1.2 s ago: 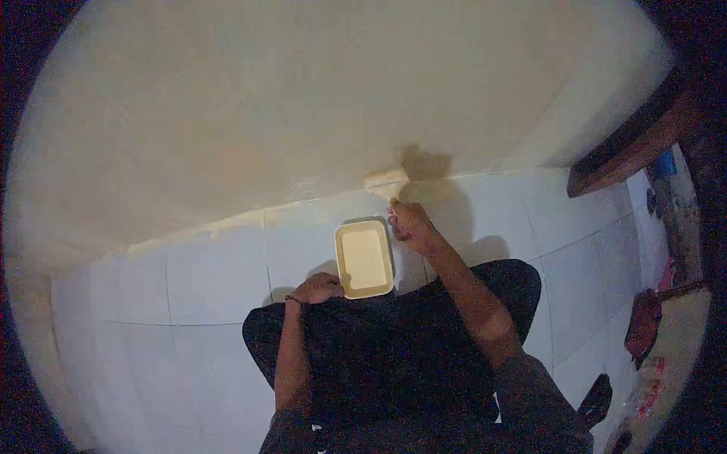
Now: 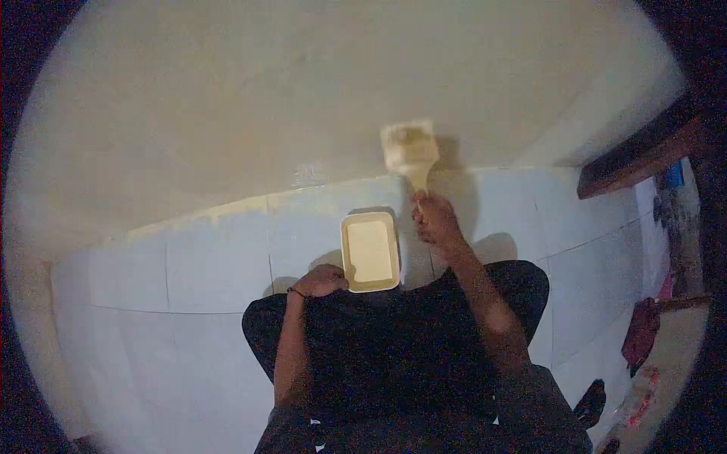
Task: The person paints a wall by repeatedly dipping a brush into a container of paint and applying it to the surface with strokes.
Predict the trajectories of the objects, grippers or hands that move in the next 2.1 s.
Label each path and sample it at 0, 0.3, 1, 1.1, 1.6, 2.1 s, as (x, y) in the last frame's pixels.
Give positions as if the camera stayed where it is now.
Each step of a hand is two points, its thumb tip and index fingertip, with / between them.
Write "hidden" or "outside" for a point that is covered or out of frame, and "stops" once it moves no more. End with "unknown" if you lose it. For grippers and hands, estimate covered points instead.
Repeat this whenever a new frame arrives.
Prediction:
wide cream paintbrush: (413, 162) (414, 192) (476, 63) (487, 33) (432, 118) (401, 183)
right hand: (420, 192)/(415, 201) (416, 204)/(410, 213) (485, 120)/(462, 124) (496, 88)/(470, 90) (438, 153)/(428, 160) (405, 207)/(404, 215)

